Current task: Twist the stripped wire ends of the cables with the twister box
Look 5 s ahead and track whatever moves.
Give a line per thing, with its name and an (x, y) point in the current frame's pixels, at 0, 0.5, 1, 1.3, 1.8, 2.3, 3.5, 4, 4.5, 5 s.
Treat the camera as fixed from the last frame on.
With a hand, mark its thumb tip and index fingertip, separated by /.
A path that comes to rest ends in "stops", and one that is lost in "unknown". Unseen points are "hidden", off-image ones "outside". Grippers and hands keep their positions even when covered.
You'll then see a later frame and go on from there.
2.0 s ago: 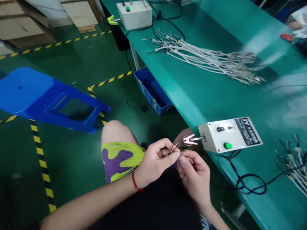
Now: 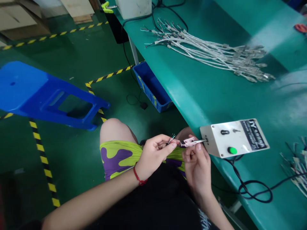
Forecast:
grey cable with stripped wire ends: (169, 142) (170, 143) (171, 145) (171, 145) (172, 144) (171, 150) (175, 155) (169, 143) (170, 143) (171, 144)
left hand: (177, 143)/(178, 144) (180, 144)/(178, 146) (180, 144)/(179, 146) (181, 145)/(181, 146) (179, 144)/(176, 147) (178, 151)/(175, 153) (180, 160)/(179, 160) (176, 144)/(175, 145) (179, 143)/(177, 145) (179, 145)/(177, 147)
right hand: (197, 143)/(191, 141) (196, 142)/(193, 138) (196, 142)/(191, 136) (196, 146)/(189, 143) (222, 160)/(238, 150) (184, 160)/(182, 154) (184, 161)/(185, 158) (201, 145)/(191, 154) (199, 143)/(193, 138) (198, 143)/(193, 138)

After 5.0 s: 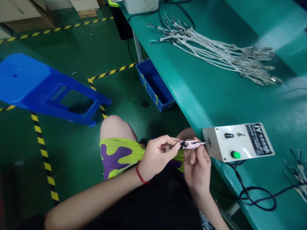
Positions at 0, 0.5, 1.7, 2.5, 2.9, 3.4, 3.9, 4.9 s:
grey cable with stripped wire ends: (173, 145) (174, 146) (172, 150) (180, 162) (180, 170) (172, 150) (173, 145) (172, 146)
left hand: (181, 146)/(179, 148) (182, 146)/(180, 149) (179, 151)/(178, 154) (183, 170)/(188, 171) (182, 173)/(187, 172) (176, 153)/(180, 155) (176, 147)/(179, 149) (180, 146)/(178, 149)
right hand: (200, 145)/(195, 140) (201, 145)/(194, 141) (186, 163)/(186, 157) (190, 160)/(191, 157) (185, 175)/(188, 174) (204, 151)/(192, 157) (199, 146)/(192, 150) (199, 145)/(194, 138)

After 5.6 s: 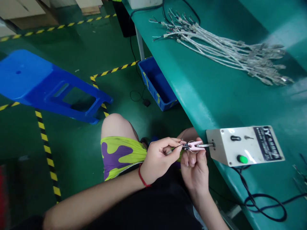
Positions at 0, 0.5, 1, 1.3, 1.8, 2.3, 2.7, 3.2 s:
grey cable with stripped wire ends: (175, 148) (175, 147) (174, 148) (172, 151) (180, 170) (183, 181) stops
left hand: (183, 148)/(182, 151) (183, 148)/(182, 151) (181, 149)/(179, 152) (179, 154)/(178, 156) (185, 176)/(186, 176) (188, 190)/(183, 184) (186, 190)/(180, 185) (189, 194)/(183, 190)
right hand: (203, 148)/(195, 142) (206, 167)/(214, 159) (232, 170)/(244, 159) (206, 171)/(208, 164) (185, 175)/(185, 164) (186, 179)/(184, 178) (186, 179)/(188, 188) (186, 180)/(187, 190)

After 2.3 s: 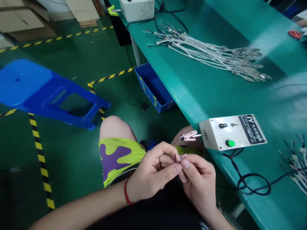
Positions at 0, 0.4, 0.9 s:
right hand: (181, 161)/(179, 160) (180, 161)/(183, 168) (181, 160)/(182, 169)

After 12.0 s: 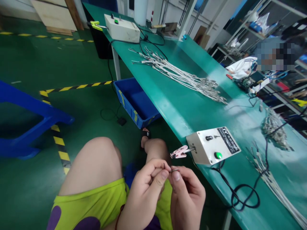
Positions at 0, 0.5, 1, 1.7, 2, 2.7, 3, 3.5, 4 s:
grey cable with stripped wire ends: (171, 170) (189, 209) hidden (160, 178) (159, 162) (155, 156) (159, 157) stops
left hand: (168, 168)/(169, 174) (198, 221)/(188, 214) unknown
right hand: (172, 175)/(173, 171) (196, 211)/(193, 209) unknown

